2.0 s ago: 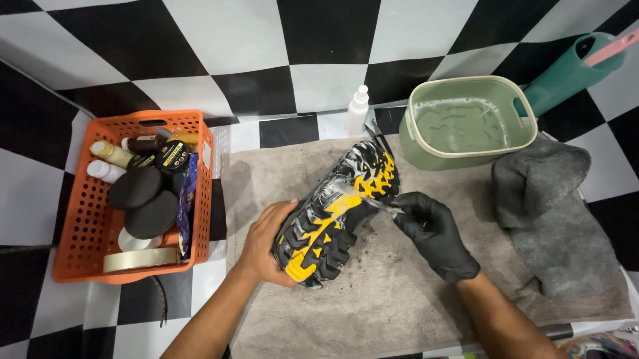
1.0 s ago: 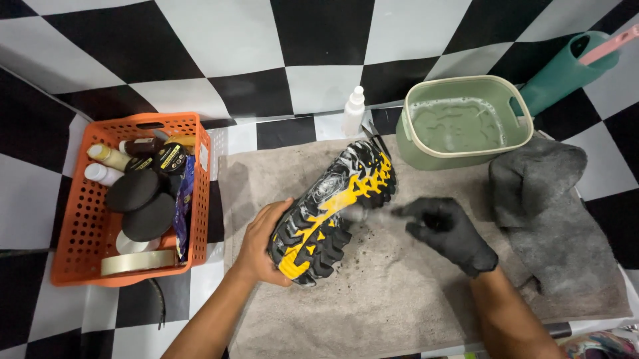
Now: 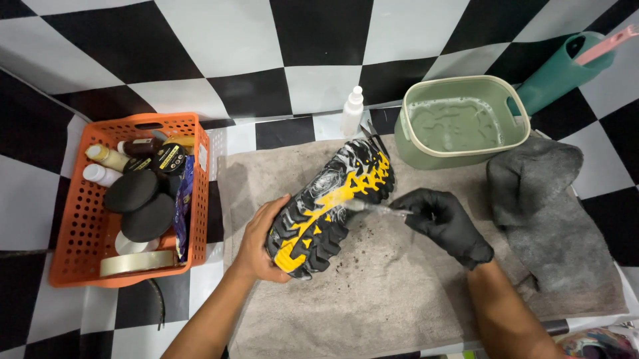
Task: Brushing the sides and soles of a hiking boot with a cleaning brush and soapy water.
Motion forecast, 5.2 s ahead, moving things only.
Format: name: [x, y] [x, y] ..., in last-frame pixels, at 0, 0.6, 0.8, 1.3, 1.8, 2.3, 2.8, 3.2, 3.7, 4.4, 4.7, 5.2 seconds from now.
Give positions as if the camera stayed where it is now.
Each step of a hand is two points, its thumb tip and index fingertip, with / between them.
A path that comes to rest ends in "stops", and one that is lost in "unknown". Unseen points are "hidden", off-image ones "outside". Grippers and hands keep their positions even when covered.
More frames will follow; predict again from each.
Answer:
white spray bottle: [352, 112] [352, 112] [352, 112] [353, 111] [489, 140] [459, 237] [425, 280] [425, 303] [413, 329] [447, 285] [457, 255] [408, 100]
right hand: [397, 221]/[397, 210] [389, 235]/[384, 187] [394, 232]/[385, 187] [344, 126]/[364, 101] [521, 123]/[553, 111] [530, 180]/[513, 187] [430, 239]/[412, 281] [417, 279]/[414, 318] [398, 330]/[404, 354] [442, 253]/[429, 296] [441, 214]/[427, 231] [397, 97]/[409, 83]

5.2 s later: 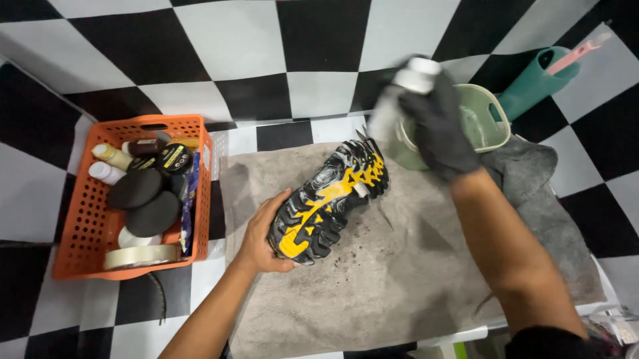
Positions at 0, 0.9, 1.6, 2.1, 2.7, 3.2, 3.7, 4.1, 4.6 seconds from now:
clear toothbrush: [373, 203] [373, 203] hidden hidden [374, 202] [352, 216] [378, 190] [353, 205] [365, 220]
white spray bottle: [401, 98] [316, 118] stops
left hand: [302, 264]/[287, 192] [300, 266]/[287, 191] [298, 264]/[287, 191] [297, 259]/[287, 192] [301, 264]/[285, 191] [300, 264]/[285, 191] [300, 263]/[285, 190] [299, 264]/[285, 190] [293, 255]/[283, 189]
right hand: [393, 94]/[402, 83] [380, 230]/[387, 202] [458, 125]/[460, 129] [477, 153]/[470, 153] [401, 224]/[393, 206] [375, 232]/[364, 218] [390, 218]/[386, 204] [383, 221]/[378, 207] [390, 245]/[381, 222]

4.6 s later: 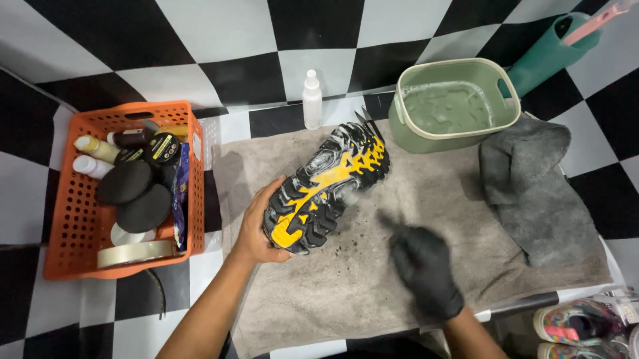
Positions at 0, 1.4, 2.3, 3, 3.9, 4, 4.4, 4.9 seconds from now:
black and yellow hiking boot: [323, 187] [341, 192] stops
clear toothbrush: [367, 209] [376, 200] [379, 197] [358, 218] [354, 211] [331, 245] [354, 211] [355, 218]
left hand: [293, 248]/[280, 180] [329, 242]/[314, 217] [331, 239]/[321, 219] [331, 238]/[322, 220] [330, 237]/[321, 215] [329, 237]/[319, 216] [329, 235]/[324, 216] [329, 235]/[324, 220]
right hand: [395, 235]/[385, 211] [400, 238]/[397, 213] [393, 232]/[390, 211] [374, 247]/[372, 241] [373, 245]/[371, 231] [362, 259]/[360, 253] [370, 244]/[368, 229] [375, 248]/[370, 230]

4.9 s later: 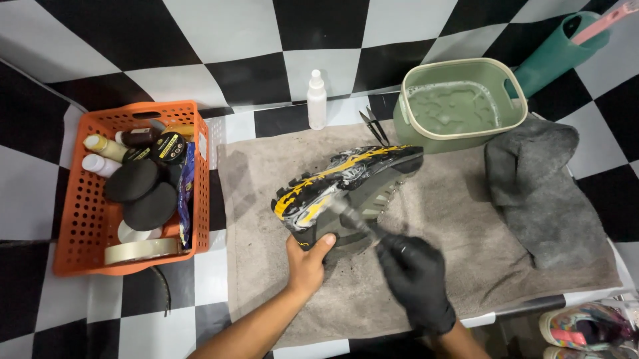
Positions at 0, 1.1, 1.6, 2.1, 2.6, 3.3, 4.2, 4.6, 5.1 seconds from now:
clear toothbrush: [356, 218] [355, 214] [380, 194] [390, 193] [368, 219] [355, 234] [357, 220] [378, 200] [391, 195]
right hand: [377, 249]/[371, 231] [382, 241]/[378, 218] [397, 225]/[394, 202] [411, 220]/[408, 199] [399, 243]/[389, 222] [381, 250]/[376, 231] [379, 242]/[373, 223] [400, 228]/[395, 204] [416, 227]/[408, 204]

